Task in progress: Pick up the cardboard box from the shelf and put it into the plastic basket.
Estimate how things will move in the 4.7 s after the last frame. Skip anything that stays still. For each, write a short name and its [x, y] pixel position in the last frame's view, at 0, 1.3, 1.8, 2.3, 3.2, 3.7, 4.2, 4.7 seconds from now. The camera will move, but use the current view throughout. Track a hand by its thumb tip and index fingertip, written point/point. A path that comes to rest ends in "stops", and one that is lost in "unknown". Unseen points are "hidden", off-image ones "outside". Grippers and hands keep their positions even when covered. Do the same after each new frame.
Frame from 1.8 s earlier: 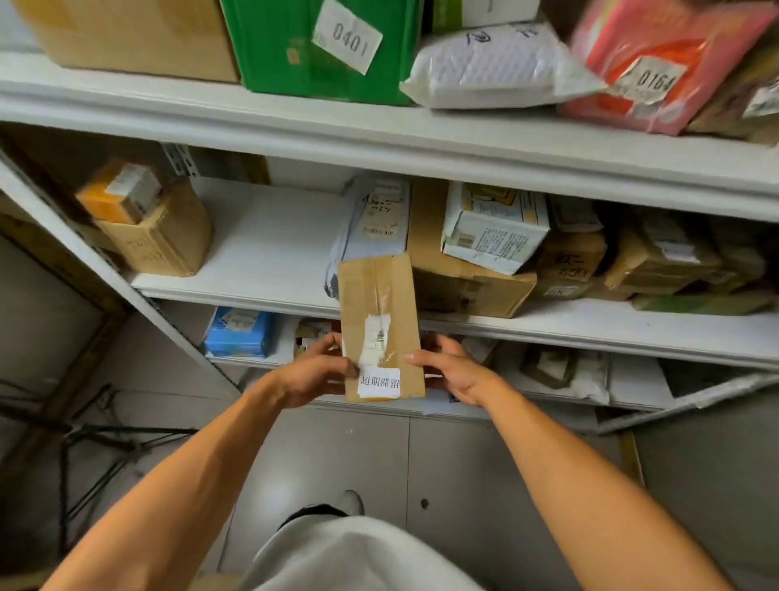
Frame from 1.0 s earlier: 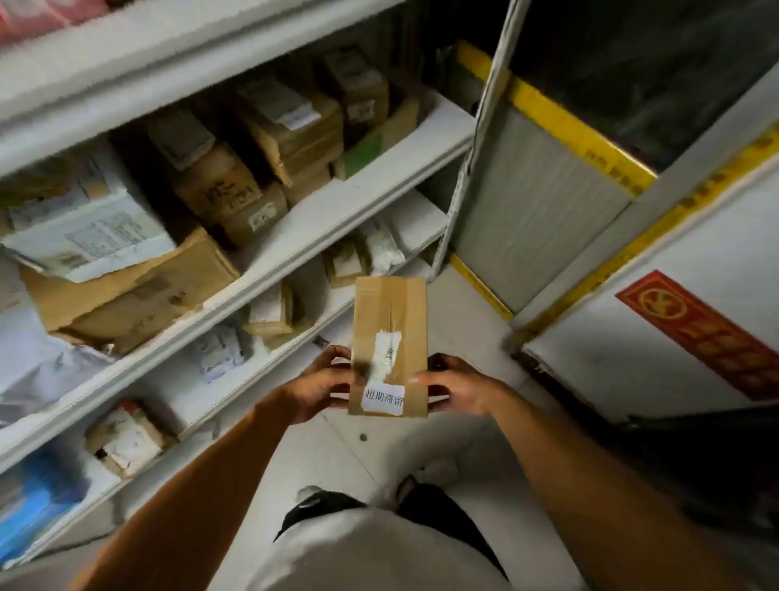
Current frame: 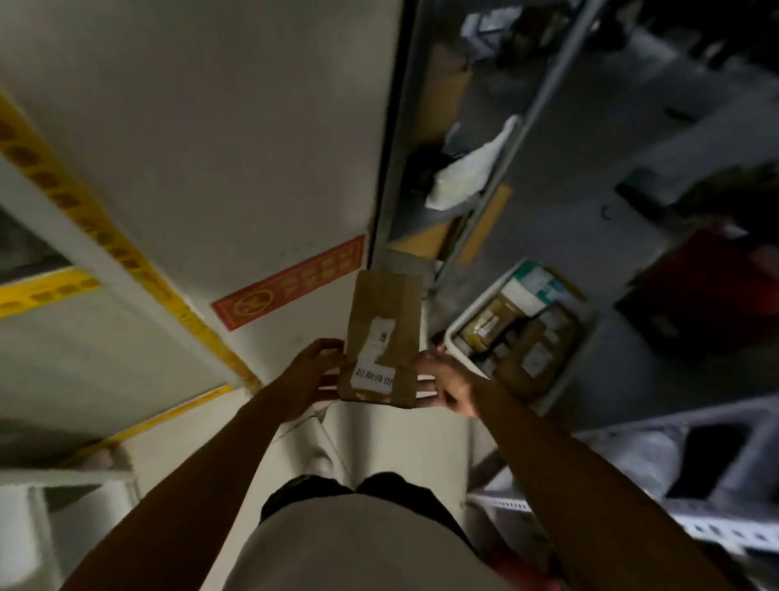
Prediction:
small brown cardboard box with white labels: [382, 339] [495, 321] [492, 339] [482, 357] [504, 387] [502, 388] [500, 389] [503, 382]
left hand: [355, 360]/[350, 348] [491, 297]/[495, 301] [491, 317]/[495, 318] [477, 336]/[484, 336] [499, 367]/[501, 366] unknown
right hand: [402, 367]/[403, 366] [511, 337]/[519, 343] [506, 344]/[515, 360] [493, 369]/[500, 380] [502, 386]/[517, 387] unknown

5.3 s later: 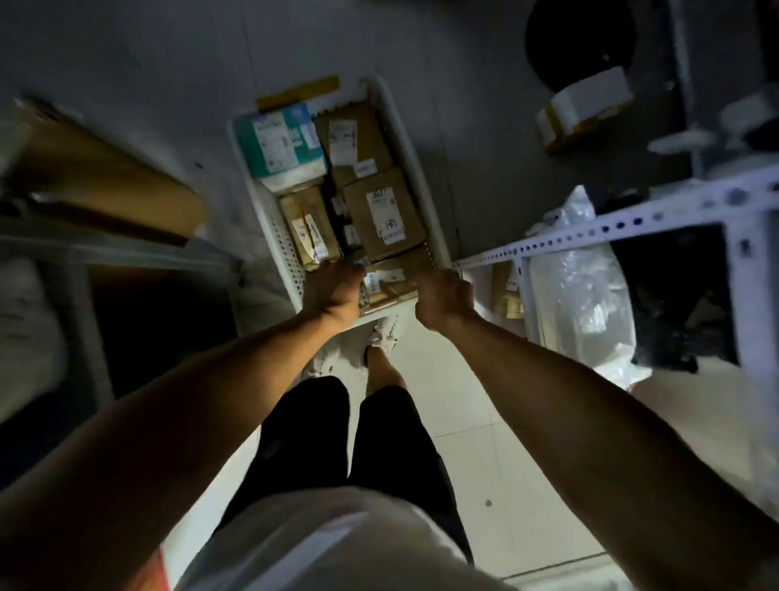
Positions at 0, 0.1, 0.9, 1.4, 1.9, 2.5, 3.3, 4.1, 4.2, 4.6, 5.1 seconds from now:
left hand: [346, 290]/[362, 268] [356, 294]/[376, 270] outside outside outside outside outside outside outside outside outside
right hand: [428, 298]/[418, 284] [436, 309]/[428, 291] outside outside outside outside outside outside outside outside outside

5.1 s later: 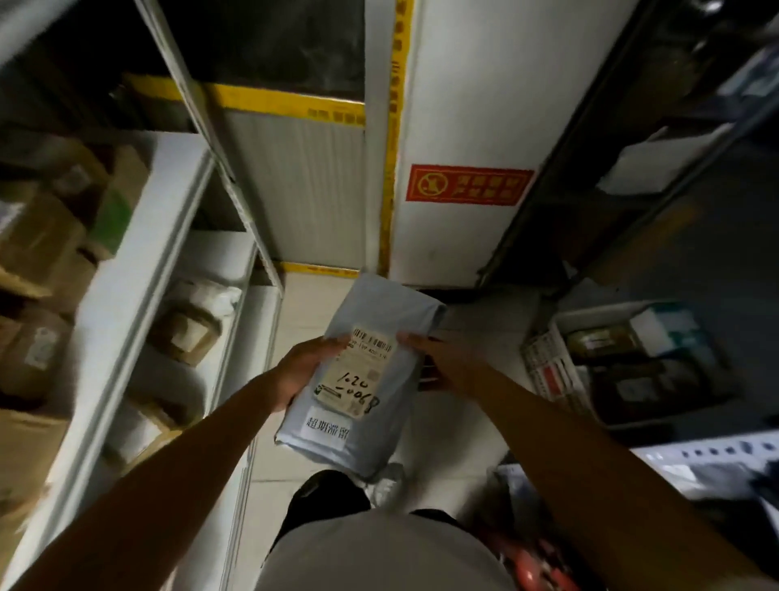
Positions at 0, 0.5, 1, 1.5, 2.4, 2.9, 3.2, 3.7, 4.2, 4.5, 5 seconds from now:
grey plastic mailer bag: [360, 375] [458, 310] [523, 283] [601, 290] [649, 318] [625, 335] [618, 333] [619, 332] [627, 329] stops
left hand: [350, 340]/[358, 352] [471, 272]/[459, 297] [538, 257]/[529, 276] [615, 267]/[604, 283] [650, 307]/[649, 311] [619, 327]/[612, 329] [604, 325]/[609, 325] [607, 326]/[614, 318] [630, 313]/[638, 314] [676, 300]/[689, 311] [683, 323]/[682, 342]
right hand: [397, 339]/[401, 348] [499, 296]/[496, 312] [568, 278]/[553, 302] [649, 287]/[626, 314] [669, 329]/[657, 344] [630, 338]/[637, 351] [611, 342]/[625, 349] [610, 340]/[626, 346] [647, 336]/[644, 342] [692, 332]/[692, 339] [667, 343]/[677, 358]

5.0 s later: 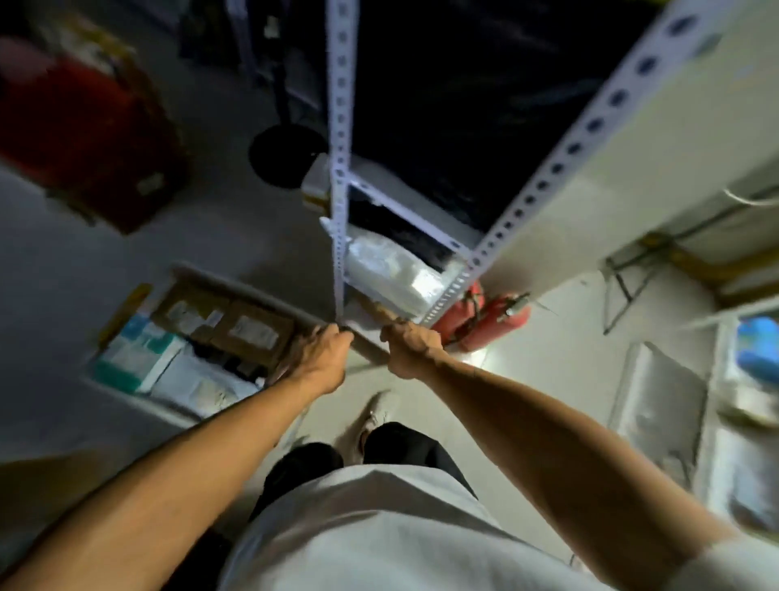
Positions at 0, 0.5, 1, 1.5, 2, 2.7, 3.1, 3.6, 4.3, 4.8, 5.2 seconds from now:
left hand: [335, 355]/[348, 341] [589, 372]/[607, 370] outside outside outside outside outside outside outside outside outside
right hand: [391, 351]/[381, 334] [652, 416]/[640, 389] outside outside outside outside outside outside outside outside outside

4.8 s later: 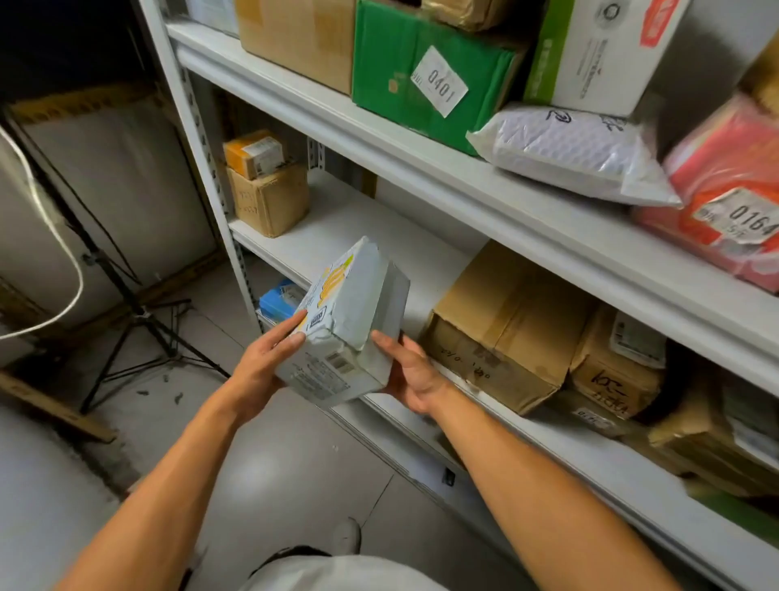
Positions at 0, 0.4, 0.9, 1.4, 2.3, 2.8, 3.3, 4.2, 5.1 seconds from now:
light blue box with toast picture: [343, 323] [355, 247] stops
large brown cardboard box with blue print: [505, 327] [505, 327] [501, 328] [475, 355] [434, 409] [396, 452] [382, 458] [491, 407] [456, 405]
left hand: [309, 338]/[311, 316] [331, 284]/[312, 281] [438, 325]/[438, 310] [408, 326]/[411, 346] [381, 368]/[380, 382] [342, 410]/[343, 433] [340, 440]/[330, 448] [420, 435]/[424, 370] [386, 445]/[380, 411]
right hand: [365, 339]/[358, 329] [369, 341]/[381, 321] [520, 402]/[548, 399] [558, 418]/[543, 426] [514, 417]/[499, 417] [459, 467]/[456, 468] [468, 466]/[463, 468] [599, 534]/[577, 469] [492, 511]/[527, 473]

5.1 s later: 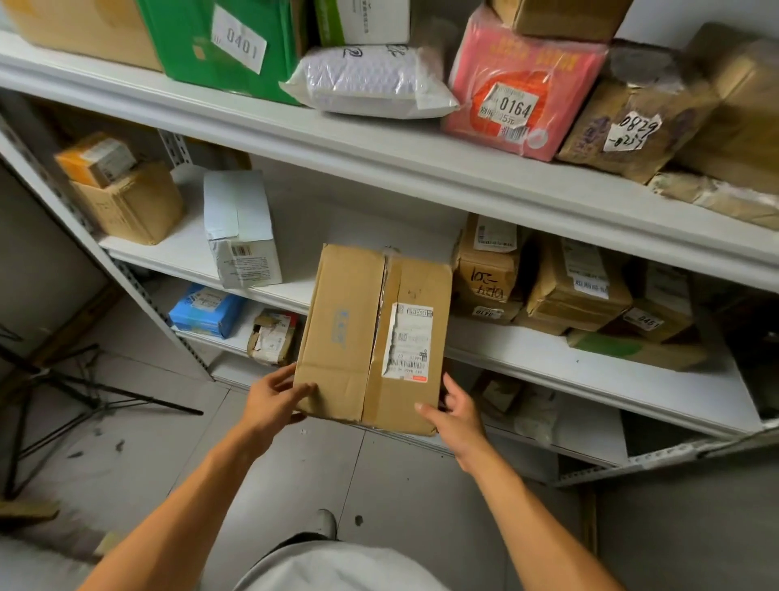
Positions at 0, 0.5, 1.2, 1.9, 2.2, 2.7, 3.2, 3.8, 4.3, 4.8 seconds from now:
large brown cardboard box with blue print: [375, 339] [371, 357] [369, 356] [370, 349] [365, 324] [361, 299] [358, 303] [340, 302] [330, 314] [368, 292]
left hand: [314, 388]/[304, 364] [315, 396]/[302, 369] [290, 365]/[303, 376] [297, 359]/[324, 373] [293, 340]/[305, 358] [319, 317]/[312, 291] [326, 332]/[324, 302] [340, 363]/[302, 303] [236, 340]/[266, 351] [312, 358]/[330, 356]
right hand: [416, 406]/[440, 369] [401, 401]/[425, 384] [401, 383]/[443, 370] [427, 368]/[445, 357] [398, 364]/[433, 327] [400, 331]/[384, 340] [395, 344]/[385, 343] [383, 350]/[393, 335] [372, 337]/[396, 299] [319, 368]/[320, 314]

